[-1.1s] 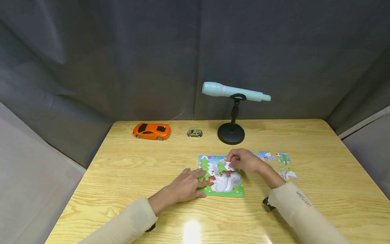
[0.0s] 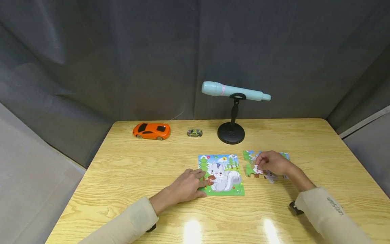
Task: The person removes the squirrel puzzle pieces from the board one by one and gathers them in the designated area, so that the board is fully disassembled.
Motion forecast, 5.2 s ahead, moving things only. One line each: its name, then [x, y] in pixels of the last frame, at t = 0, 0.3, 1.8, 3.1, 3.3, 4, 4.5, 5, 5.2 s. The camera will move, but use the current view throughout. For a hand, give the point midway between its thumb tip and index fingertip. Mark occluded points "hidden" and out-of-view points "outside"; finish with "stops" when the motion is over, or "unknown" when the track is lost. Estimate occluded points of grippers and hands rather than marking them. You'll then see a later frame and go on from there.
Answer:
corner puzzle piece with grass and tail base: [236, 187] [236, 187] [236, 187] [237, 187] [237, 187] [240, 183] [258, 183] [279, 184] [286, 187]
left hand: [215, 187] [214, 187] [224, 188] unknown
right hand: [261, 165] [260, 166] [238, 172] [236, 176] [237, 175] [244, 172] [262, 172] [282, 172] [288, 175]

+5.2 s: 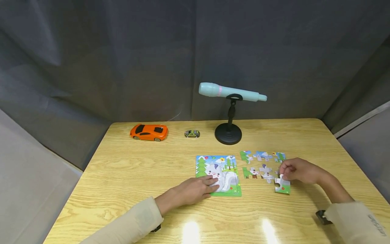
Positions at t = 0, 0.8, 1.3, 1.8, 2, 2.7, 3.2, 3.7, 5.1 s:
corner puzzle piece with grass and tail base: [283, 186] [292, 190] stops
puzzle piece with white squirrel body: [221, 188] [221, 188] [221, 188] [221, 188] [221, 188] [219, 187] [218, 186] [218, 186] [259, 183]
left hand: [220, 190] [220, 189] [220, 190] [219, 189] [216, 189] [210, 191] stops
right hand: [285, 174] [292, 178] [278, 173] [250, 168] [239, 171] [224, 179] [223, 180] [224, 179] [264, 176]

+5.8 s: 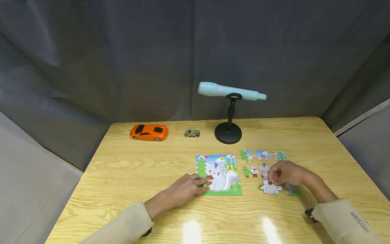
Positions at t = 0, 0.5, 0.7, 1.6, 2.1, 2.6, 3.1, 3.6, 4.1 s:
right hand: [275, 182] [276, 182] [273, 178] [228, 175] [215, 177] [212, 177] [212, 175] [216, 173] unknown

